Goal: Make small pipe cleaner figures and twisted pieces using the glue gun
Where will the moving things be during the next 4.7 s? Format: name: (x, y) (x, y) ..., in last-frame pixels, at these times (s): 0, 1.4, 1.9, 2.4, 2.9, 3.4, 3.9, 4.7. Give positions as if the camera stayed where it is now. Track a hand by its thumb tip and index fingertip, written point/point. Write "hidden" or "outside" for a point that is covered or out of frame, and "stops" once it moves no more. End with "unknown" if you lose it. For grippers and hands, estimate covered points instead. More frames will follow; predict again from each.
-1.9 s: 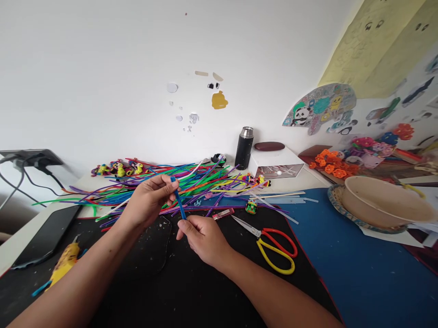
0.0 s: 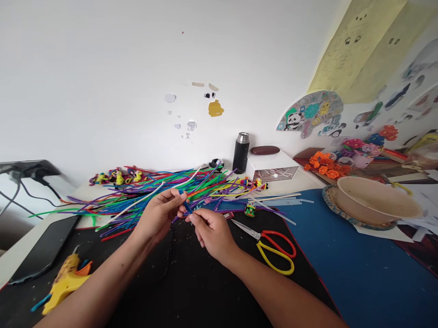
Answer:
blue pipe cleaner: (187, 207) (185, 201) (186, 202) (183, 200) (184, 202) (186, 195) (152, 180) (190, 200)
left hand: (190, 195)/(180, 199) (188, 200)/(188, 199) (185, 196)/(184, 196) (176, 190)/(173, 191) (182, 197)/(181, 197) (179, 192)/(177, 193) (161, 177)/(155, 181) (194, 203)/(192, 202)
right hand: (191, 214)/(186, 223) (193, 208)/(187, 219) (192, 208)/(188, 223) (193, 208)/(187, 221) (194, 207)/(188, 219) (204, 196)/(199, 209) (205, 197)/(200, 208) (204, 198)/(210, 217)

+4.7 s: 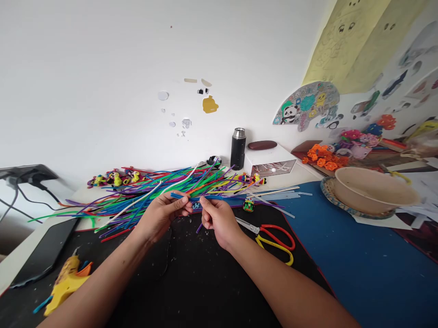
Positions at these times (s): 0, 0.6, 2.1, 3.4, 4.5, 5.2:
blue pipe cleaner: (186, 197) (187, 202) (189, 216) (194, 205) (193, 202) (187, 200)
left hand: (190, 200)/(189, 199) (191, 203)/(192, 204) (187, 223)/(182, 231) (198, 207)/(195, 204) (194, 201)/(192, 204) (187, 199)/(183, 202)
right hand: (200, 195)/(207, 213) (200, 196)/(208, 211) (188, 210)/(193, 220) (196, 200)/(199, 208) (196, 199)/(199, 207) (192, 205)/(195, 210)

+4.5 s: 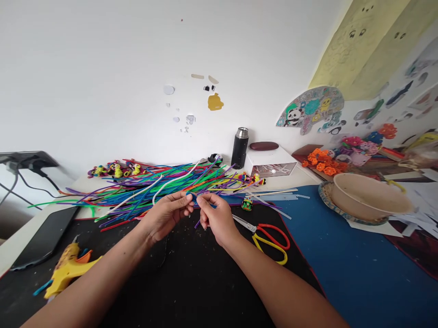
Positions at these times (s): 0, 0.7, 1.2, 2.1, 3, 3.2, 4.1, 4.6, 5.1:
blue pipe cleaner: (194, 198) (188, 195) (188, 197) (192, 200) (189, 195) (188, 195) (186, 194) (184, 208) (183, 212)
left hand: (195, 197)/(193, 200) (189, 194)/(184, 197) (188, 192)/(188, 185) (190, 204)/(194, 199) (191, 196)/(187, 200) (192, 194)/(190, 194) (190, 193)/(184, 198) (188, 207)/(175, 211) (187, 215)/(179, 219)
right hand: (197, 195)/(199, 203) (193, 201)/(195, 206) (193, 201)/(195, 206) (192, 202)/(194, 208) (193, 200)/(196, 208) (193, 200)/(196, 208) (192, 201)/(194, 207) (188, 209)/(189, 214) (185, 218)/(185, 221)

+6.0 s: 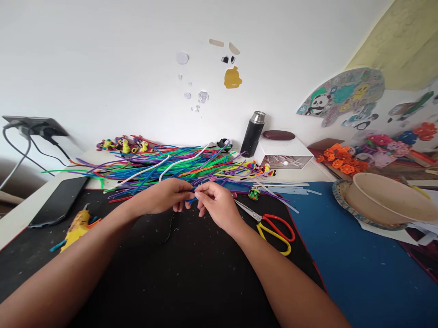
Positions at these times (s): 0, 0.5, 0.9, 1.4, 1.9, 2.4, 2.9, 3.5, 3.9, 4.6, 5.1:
blue pipe cleaner: (194, 193) (196, 192) (197, 189) (196, 190) (198, 188) (198, 188) (196, 184) (200, 187) stops
left hand: (200, 196)/(191, 205) (199, 197)/(191, 206) (199, 196)/(189, 199) (199, 195)/(187, 201) (200, 192)/(203, 184) (198, 187)/(198, 186) (199, 184)/(196, 182) (205, 188)/(201, 187) (204, 184)/(200, 184) stops
right hand: (195, 192)/(196, 193) (195, 192)/(197, 191) (200, 184)/(203, 189) (198, 186)/(200, 191) (200, 184)/(203, 192) (199, 184)/(202, 193) (200, 182)/(199, 187) (200, 185)/(203, 193) stops

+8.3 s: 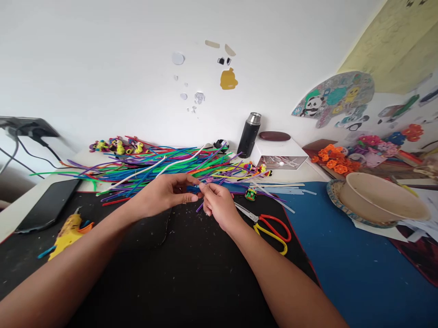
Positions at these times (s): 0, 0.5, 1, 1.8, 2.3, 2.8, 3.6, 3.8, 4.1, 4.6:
left hand: (200, 197)/(201, 188) (194, 191)/(189, 201) (195, 185)/(184, 198) (196, 188)/(187, 198) (198, 193)/(195, 195) (199, 187)/(185, 202) (200, 185)/(186, 198) (200, 183)/(185, 197) (199, 185)/(188, 198) (199, 182)/(185, 193)
right hand: (199, 182)/(203, 198) (199, 181)/(200, 199) (206, 176)/(201, 193) (199, 180)/(202, 198) (201, 179)/(205, 198) (200, 181)/(204, 200) stops

